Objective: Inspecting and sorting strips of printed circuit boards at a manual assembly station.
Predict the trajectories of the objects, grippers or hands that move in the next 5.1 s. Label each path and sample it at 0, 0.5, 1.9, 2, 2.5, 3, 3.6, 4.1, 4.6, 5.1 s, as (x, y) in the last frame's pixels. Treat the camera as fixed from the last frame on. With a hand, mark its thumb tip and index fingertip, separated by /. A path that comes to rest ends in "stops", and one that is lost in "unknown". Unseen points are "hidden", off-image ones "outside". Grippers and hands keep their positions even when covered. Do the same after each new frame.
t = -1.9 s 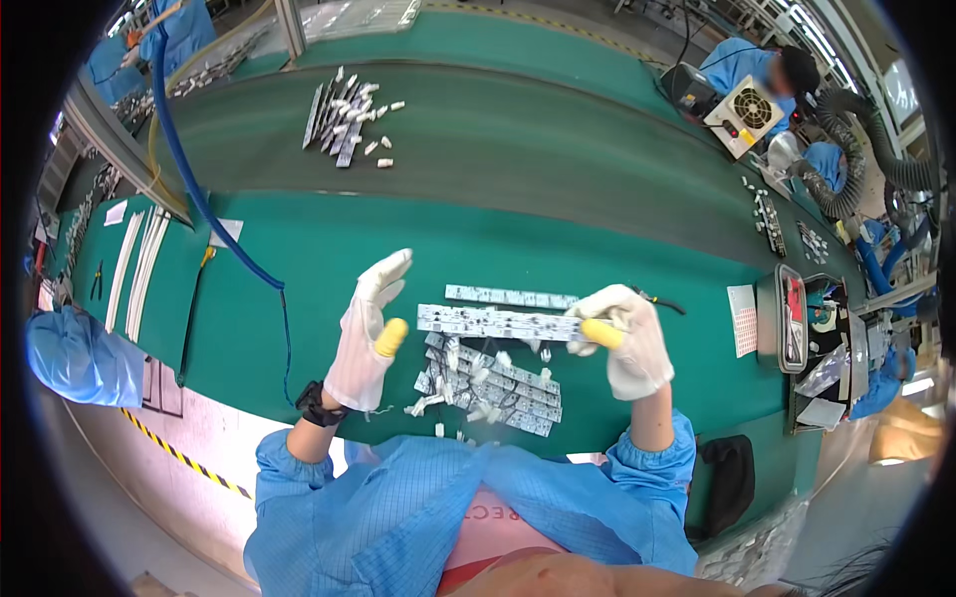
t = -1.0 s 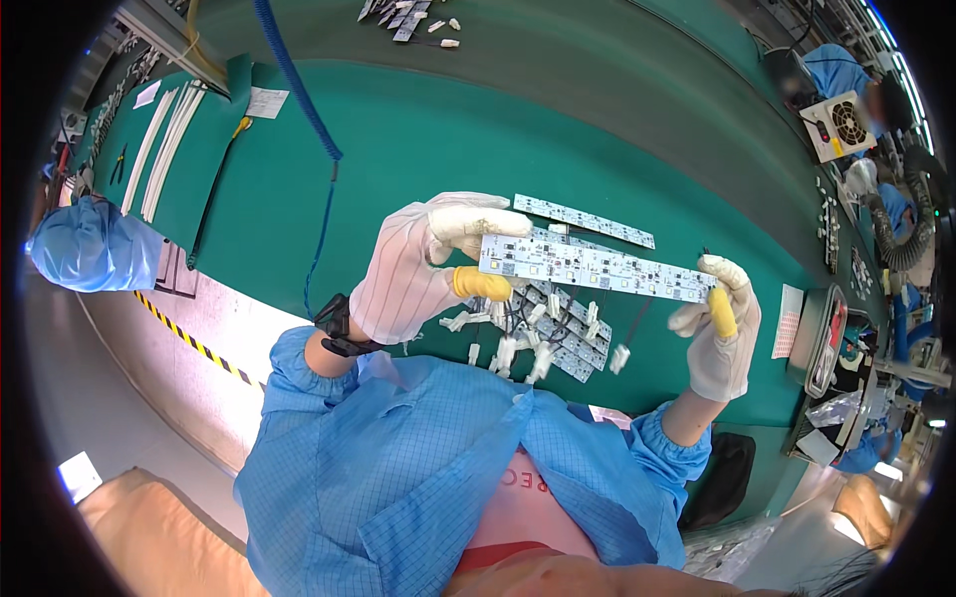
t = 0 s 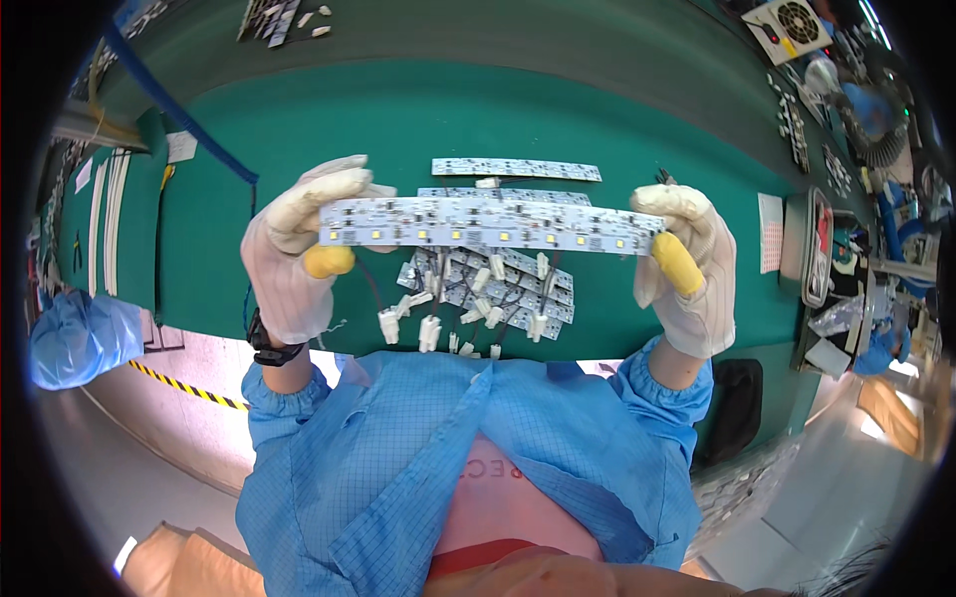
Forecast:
white LED circuit board strip with wires: (493, 222) (487, 214) (456, 214) (452, 208) (467, 197) (491, 210) (443, 188) (296, 163) stops
white LED circuit board strip with wires: (517, 169) (517, 169) (517, 169) (517, 169) (517, 169) (517, 169) (517, 169) (511, 175) (516, 208) (509, 216)
left hand: (361, 258)/(359, 173) (336, 204)/(337, 145) (385, 254)/(378, 174) (363, 242)/(368, 166) (356, 239)/(373, 185) (345, 190)/(355, 162) (330, 176)/(354, 141) (307, 160)/(292, 113) (422, 250)/(406, 185) (391, 259)/(388, 195)
right hand: (654, 234)/(642, 199) (671, 268)/(626, 200) (645, 197)/(625, 174) (642, 203)/(627, 174) (613, 183)/(599, 166) (618, 232)/(593, 228) (568, 203)/(561, 166) (576, 204)/(589, 170) (668, 217)/(652, 149) (690, 249)/(645, 185)

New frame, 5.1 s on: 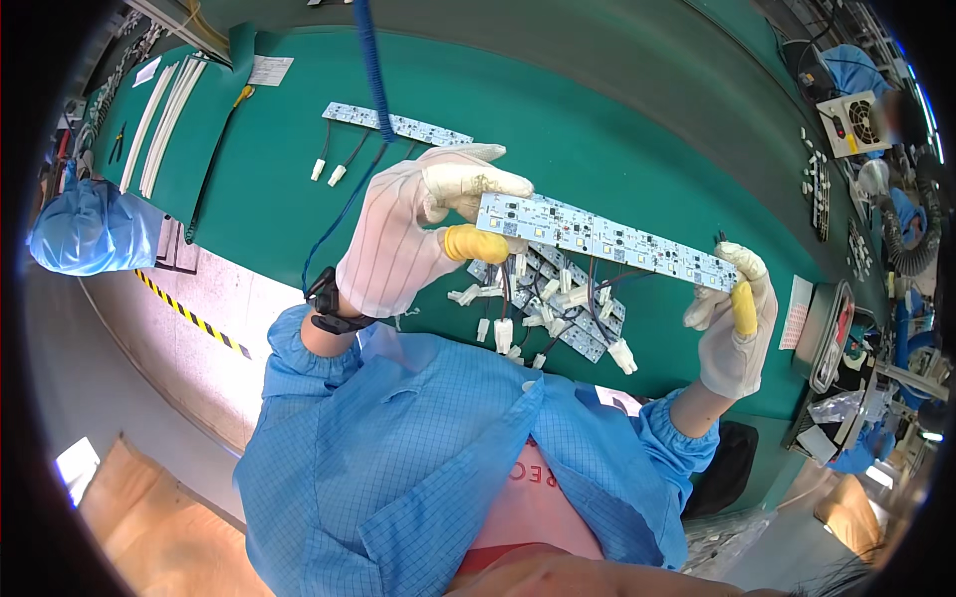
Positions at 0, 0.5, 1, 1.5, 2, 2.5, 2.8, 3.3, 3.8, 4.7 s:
white LED circuit board strip with wires: (612, 240) (608, 245) (596, 244) (594, 234) (601, 234) (584, 214) (589, 227) (575, 220) (589, 220) (550, 195)
left hand: (511, 248)/(506, 186) (495, 253)/(503, 169) (463, 204)/(468, 137) (459, 188)/(460, 133) (523, 263)/(513, 158) (481, 185)/(479, 129) (491, 225)/(501, 151) (472, 160)/(463, 115) (459, 173)/(473, 154) (452, 128)/(471, 117)
right hand: (753, 309)/(721, 245) (731, 306)/(718, 253) (716, 313)/(703, 255) (714, 309)/(708, 253) (712, 268)/(703, 234) (702, 280)/(696, 241) (707, 269)/(693, 238) (692, 302)/(676, 244) (708, 265)/(682, 251) (653, 256)/(657, 215)

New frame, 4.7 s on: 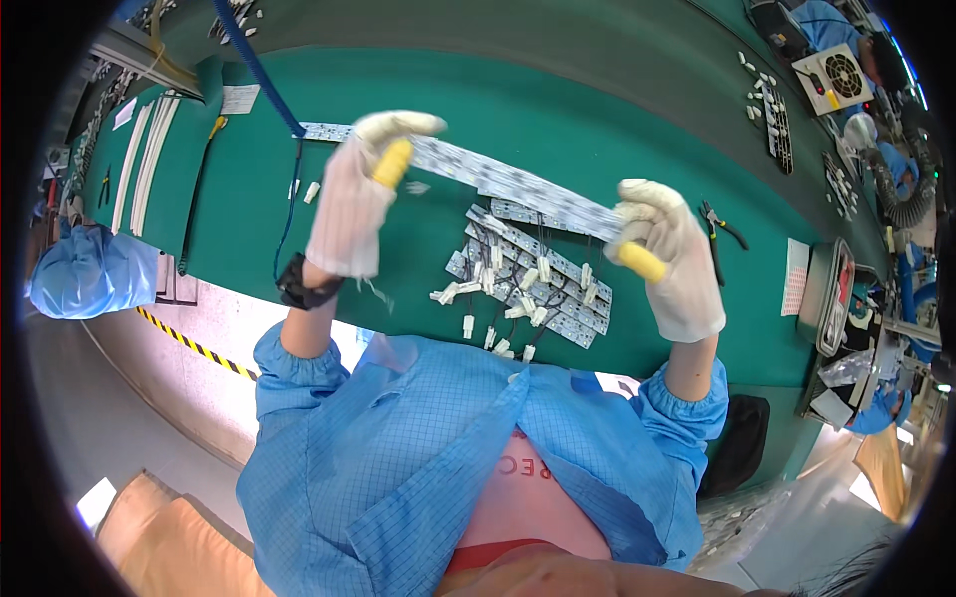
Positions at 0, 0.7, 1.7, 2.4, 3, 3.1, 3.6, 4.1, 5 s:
white LED circuit board strip with wires: (511, 184) (381, 114) stops
white LED circuit board strip with wires: hidden (570, 238) (576, 220) (564, 225) (545, 225) (542, 226) (530, 215) (539, 211) (533, 227)
left hand: (404, 132)/(425, 117) (423, 230)/(484, 154) (478, 261)/(469, 181) (458, 258)/(459, 170) (429, 220)/(426, 160) (416, 215)/(411, 149) (398, 175)/(400, 136) (427, 215)/(426, 142) (443, 168)/(447, 134)
right hand: (626, 232)/(627, 190) (644, 276)/(666, 233) (714, 222)/(707, 188) (719, 268)/(698, 213) (707, 271)/(688, 225) (689, 275)/(683, 229) (709, 286)/(666, 225) (688, 250)/(671, 209) (655, 320)/(644, 246)

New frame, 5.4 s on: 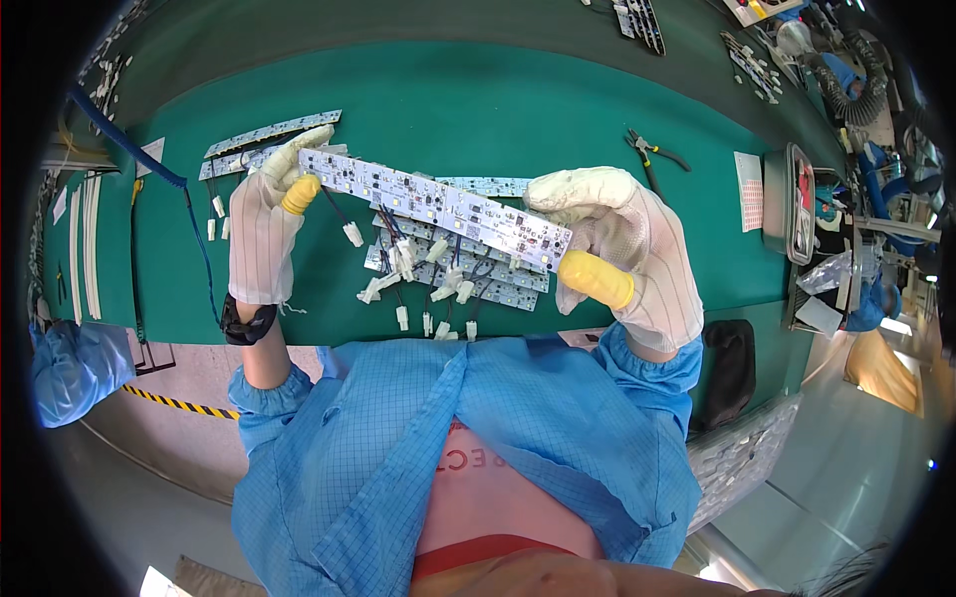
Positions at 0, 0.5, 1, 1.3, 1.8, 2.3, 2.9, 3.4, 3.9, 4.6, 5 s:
white LED circuit board strip with wires: (430, 201) (427, 186) (418, 185) (414, 187) (426, 186) (452, 180) (447, 179) (283, 120) (275, 115) stops
white LED circuit board strip with wires: (481, 187) (481, 187) (481, 187) (481, 187) (481, 187) (481, 187) (481, 187) (485, 188) (480, 258) (488, 256) (474, 185)
left hand: (326, 170)/(321, 131) (312, 269)/(315, 167) (301, 172)/(301, 132) (293, 176)/(292, 138) (302, 263)/(302, 159) (317, 187)/(315, 164) (287, 202)/(312, 153) (204, 124)/(216, 113) (255, 121)/(235, 79) (277, 116)/(288, 66) (372, 238)/(356, 163)
right hand: (565, 275)/(547, 186) (594, 170)/(570, 137) (572, 233)/(544, 167) (572, 225)/(543, 159) (577, 156)/(557, 137) (617, 182)/(567, 176) (616, 169)/(570, 168) (558, 194)/(539, 153) (587, 200)/(582, 200) (629, 211)/(590, 204) (612, 169)/(599, 144)

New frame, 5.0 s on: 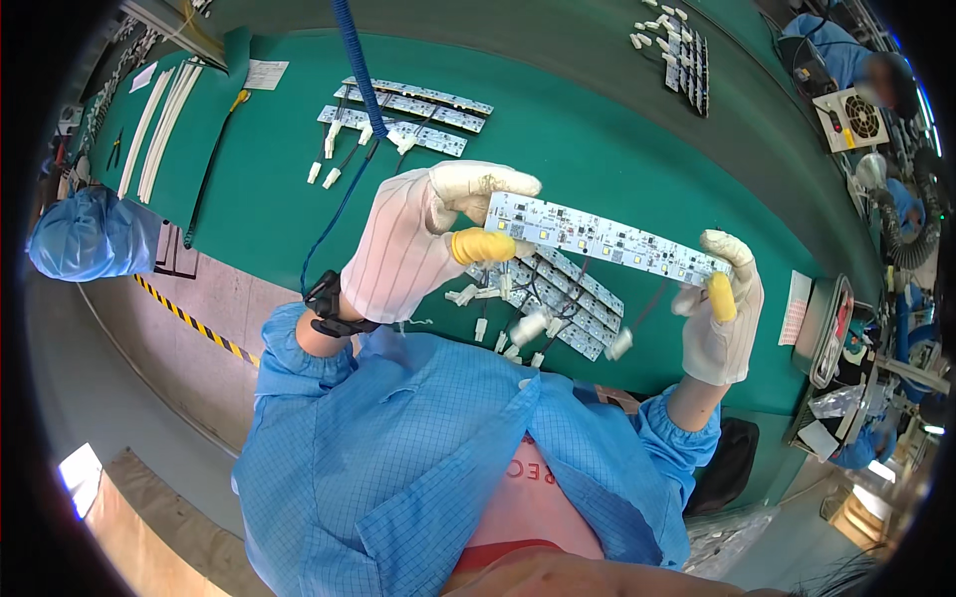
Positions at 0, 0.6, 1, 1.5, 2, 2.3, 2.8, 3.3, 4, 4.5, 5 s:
white LED circuit board strip with wires: (612, 240) (603, 236) (584, 243) (576, 241) (568, 239) (565, 236) (561, 230) (571, 224) (572, 219) (573, 218) (569, 203)
left hand: (522, 253)/(530, 181) (493, 243)/(487, 183) (469, 257)/(476, 172) (454, 235)/(458, 154) (437, 196)/(443, 141) (426, 198)/(429, 129) (416, 161)/(431, 137) (452, 200)/(445, 134) (461, 181)/(464, 129) (471, 213)/(475, 149) (453, 159)/(449, 118)
right hand: (715, 264)/(706, 238) (753, 306)/(720, 242) (722, 292)/(709, 247) (711, 303)/(698, 254) (700, 305)/(685, 261) (693, 306)/(684, 254) (714, 322)/(674, 257) (697, 287)/(689, 243) (698, 279)/(685, 243) (689, 269)/(683, 234) (689, 259)/(675, 224)

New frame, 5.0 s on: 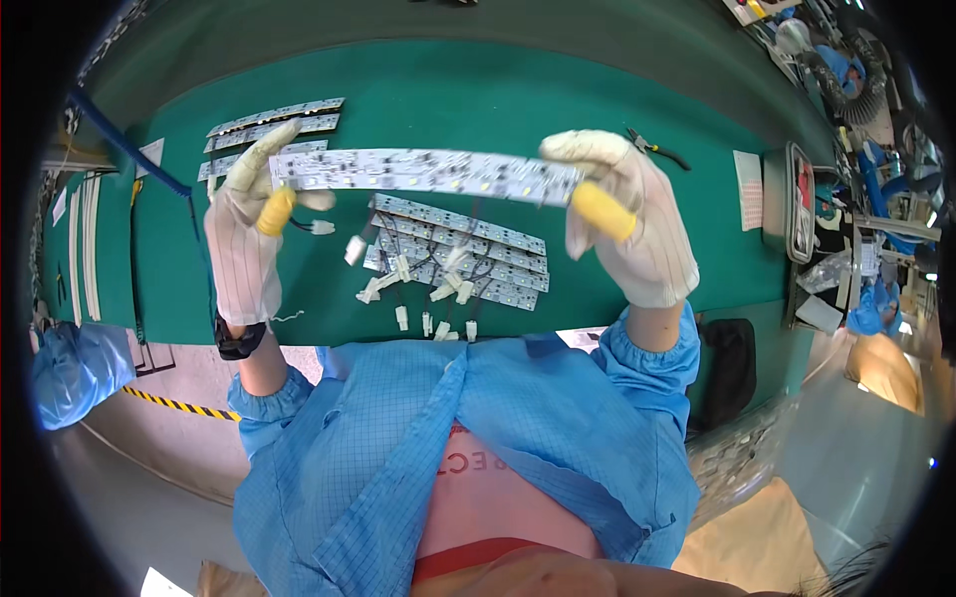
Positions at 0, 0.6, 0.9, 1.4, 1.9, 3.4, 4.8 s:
white LED circuit board strip with wires: (424, 170) (445, 185) (431, 192) (444, 177) (312, 94) (296, 98) (296, 98)
white LED circuit board strip with wires: hidden hidden hidden hidden hidden (475, 145) (490, 191)
left hand: (300, 175)/(292, 136) (303, 175)/(313, 161) (291, 173)/(302, 155) (283, 181)/(315, 160) (235, 101)/(250, 91) (279, 112)/(287, 93) (387, 263)/(367, 180)
right hand: (572, 180)/(553, 147) (584, 200)/(565, 201) (569, 210)/(562, 199) (617, 165)/(576, 175) (537, 193)/(527, 156) (528, 213)/(503, 156) (647, 179)/(619, 139)

